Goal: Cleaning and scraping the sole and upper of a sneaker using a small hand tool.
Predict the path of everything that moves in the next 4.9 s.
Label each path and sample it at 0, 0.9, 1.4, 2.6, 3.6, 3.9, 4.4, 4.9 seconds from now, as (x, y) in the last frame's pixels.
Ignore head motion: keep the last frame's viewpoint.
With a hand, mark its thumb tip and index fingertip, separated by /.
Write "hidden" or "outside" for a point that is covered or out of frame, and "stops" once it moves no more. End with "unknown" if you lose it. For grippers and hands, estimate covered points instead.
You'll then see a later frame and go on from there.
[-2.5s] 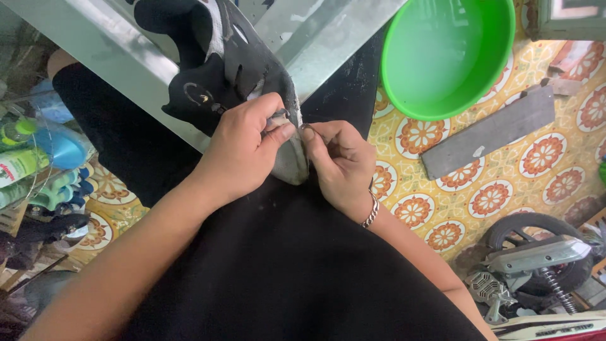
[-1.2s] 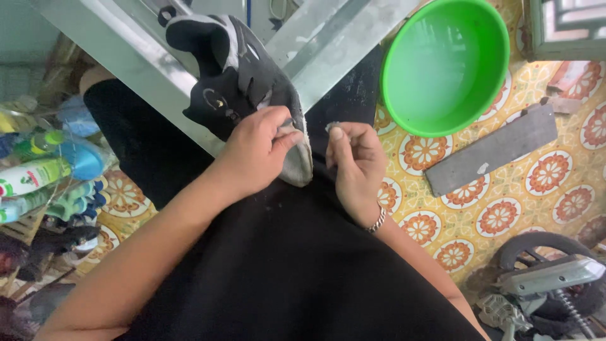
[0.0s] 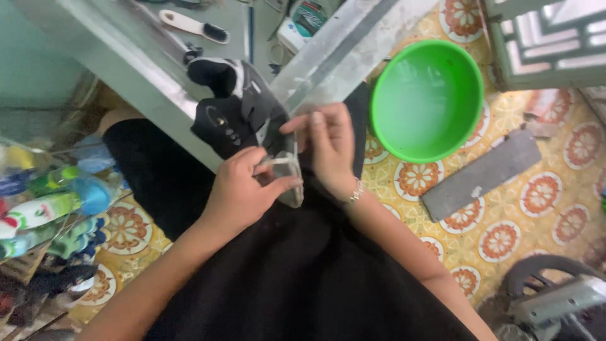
black and white sneaker: (248, 118) (257, 101) (264, 102) (266, 98) (259, 94) (256, 89) (254, 88) (256, 120)
left hand: (298, 180)/(260, 177) (303, 143)/(287, 142) (309, 140)/(302, 140) (300, 125)/(290, 145) (308, 142)/(307, 131) (302, 138)/(302, 127) (300, 133)/(300, 131) (254, 132)/(230, 106)
right hand: (317, 115)/(316, 117) (326, 138)/(325, 141) (324, 132)/(324, 134) (336, 130)/(340, 128) (334, 135)/(332, 135) (337, 133)/(334, 131) (332, 135)/(330, 133) (336, 132)/(337, 129)

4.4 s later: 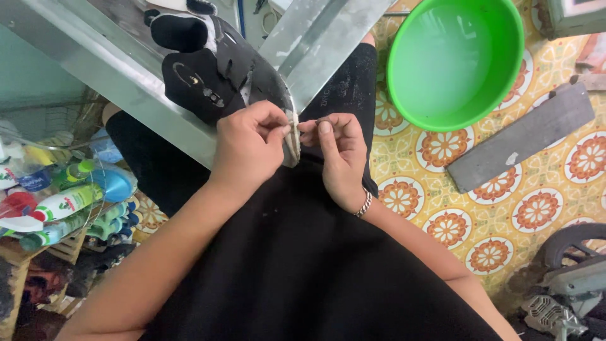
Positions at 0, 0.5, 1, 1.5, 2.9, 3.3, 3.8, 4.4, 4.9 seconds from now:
black and white sneaker: (235, 81) (238, 116) (249, 122) (254, 118) (234, 85) (236, 83) (242, 96) (205, 75) (212, 103)
left hand: (288, 125)/(288, 123) (224, 133)/(191, 107) (268, 209)/(265, 182) (217, 127)/(229, 114) (260, 137)/(255, 108) (320, 128)/(320, 109) (294, 98)/(295, 85) (256, 107)/(246, 94) (220, 136)/(227, 133)
right hand: (325, 125)/(323, 122) (332, 120)/(333, 117) (346, 111)/(349, 109) (341, 107)/(342, 105) (283, 73)/(274, 70) (290, 63)/(285, 60) (287, 74)/(280, 68) (258, 86)/(251, 75) (277, 74)/(279, 69)

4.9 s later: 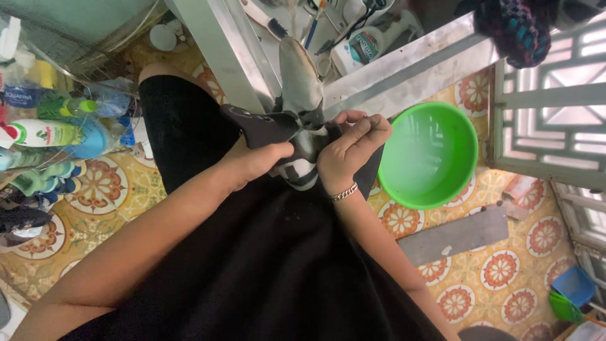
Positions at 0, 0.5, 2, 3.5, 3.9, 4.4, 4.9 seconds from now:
black and white sneaker: (298, 118) (306, 117) (314, 141) (346, 145) (383, 159) (447, 188) (365, 149)
teal and beige insole: hidden hidden hidden hidden (287, 201) (305, 14) (348, 13)
left hand: (291, 146)/(293, 146) (307, 174)/(312, 132) (281, 202)/(290, 148) (299, 201)/(304, 179) (281, 223)/(282, 165) (291, 71)/(251, 17) (307, 240)/(319, 188)
right hand: (365, 119)/(366, 116) (377, 142)/(383, 140) (370, 103)/(356, 105) (364, 150)/(368, 79) (475, 124)/(455, 107) (546, 189)/(523, 155) (447, 123)/(421, 78)

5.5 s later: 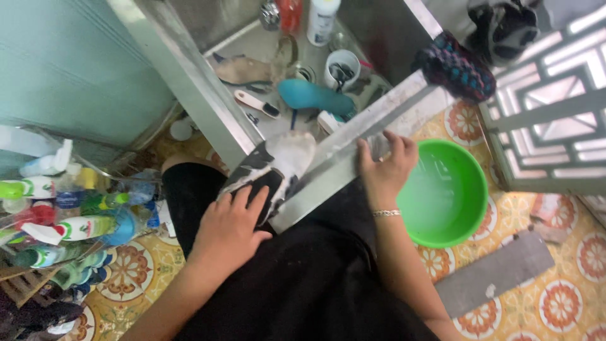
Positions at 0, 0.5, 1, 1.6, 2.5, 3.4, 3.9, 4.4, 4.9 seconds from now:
black and white sneaker: (270, 175) (269, 159) (277, 168) (269, 168) (285, 173) (255, 165) (252, 172) (256, 175) (260, 172)
razor blade: hidden (382, 136) (383, 141) (313, 190) hidden hidden hidden hidden (324, 200)
left hand: (264, 233)/(266, 183) (262, 199)/(255, 165) (261, 171)/(264, 167) (263, 198)/(245, 173) (273, 203)/(273, 202) (254, 195)/(225, 170) (266, 195)/(244, 157) (260, 186)/(238, 155) (294, 193)/(232, 154)
right hand: (366, 142)/(384, 135) (382, 141)/(392, 137) (385, 147)/(385, 144) (318, 194)/(316, 190) (365, 188)/(365, 187) (330, 227)/(333, 231) (325, 232)/(329, 235) (337, 209)/(334, 209) (330, 202)/(326, 200)

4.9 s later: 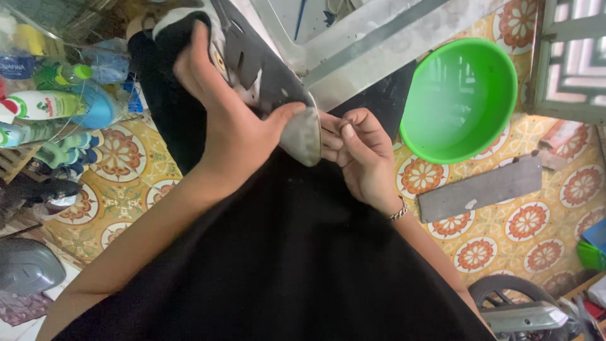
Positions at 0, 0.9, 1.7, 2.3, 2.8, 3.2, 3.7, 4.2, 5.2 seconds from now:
black and white sneaker: (260, 76) (336, 52) (330, 77) (362, 71) (363, 68) (362, 67) (363, 68) (362, 66) (354, 67)
razor blade: (343, 123) hidden (352, 124) (393, 109) (388, 102) (388, 99) (391, 103) (393, 107) (385, 106)
left hand: (304, 109)/(218, 41) (330, 115)/(324, 103) (328, 120)/(321, 118) (378, 101)/(376, 105) (378, 102)/(372, 106) (377, 101)/(373, 105) (376, 100)/(372, 105) (377, 100)/(372, 103) (365, 103)/(361, 102)
right hand: (349, 126)/(344, 123) (359, 152)/(362, 150) (355, 133)/(360, 119) (397, 115)/(408, 105) (389, 112)/(400, 99) (385, 113)/(397, 97) (389, 111)/(403, 98) (390, 120)/(400, 105) (391, 117)/(393, 102)

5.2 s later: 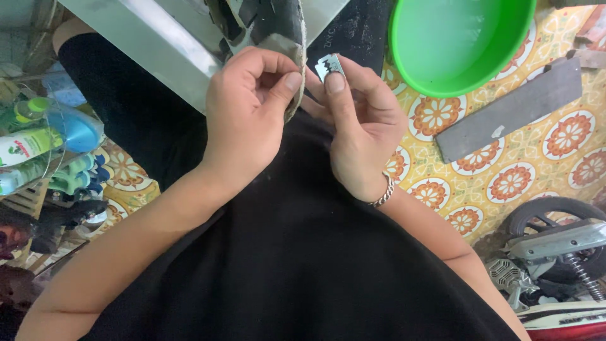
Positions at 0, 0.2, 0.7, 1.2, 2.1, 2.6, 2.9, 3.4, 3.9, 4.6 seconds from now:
razor blade: (329, 67) (325, 64) (318, 61) (315, 61) (316, 64) (318, 64) (318, 64) (324, 68) (330, 68) (319, 62)
left hand: (299, 72)/(296, 71) (300, 74)/(298, 74) (302, 71)/(302, 70) (305, 71)/(301, 69) (308, 68)/(306, 69) (309, 68)/(306, 70) (311, 69)/(307, 70) (309, 68)/(306, 67) (309, 77)/(308, 64) (300, 72)/(294, 72)
right hand: (340, 80)/(339, 59) (336, 74)/(336, 60) (325, 72)/(328, 53) (322, 74)/(323, 53) (324, 74)/(324, 55) (326, 77)/(326, 58) (325, 78)/(326, 59) (332, 79)/(333, 67) (343, 79)/(341, 63) (333, 68)/(332, 56)

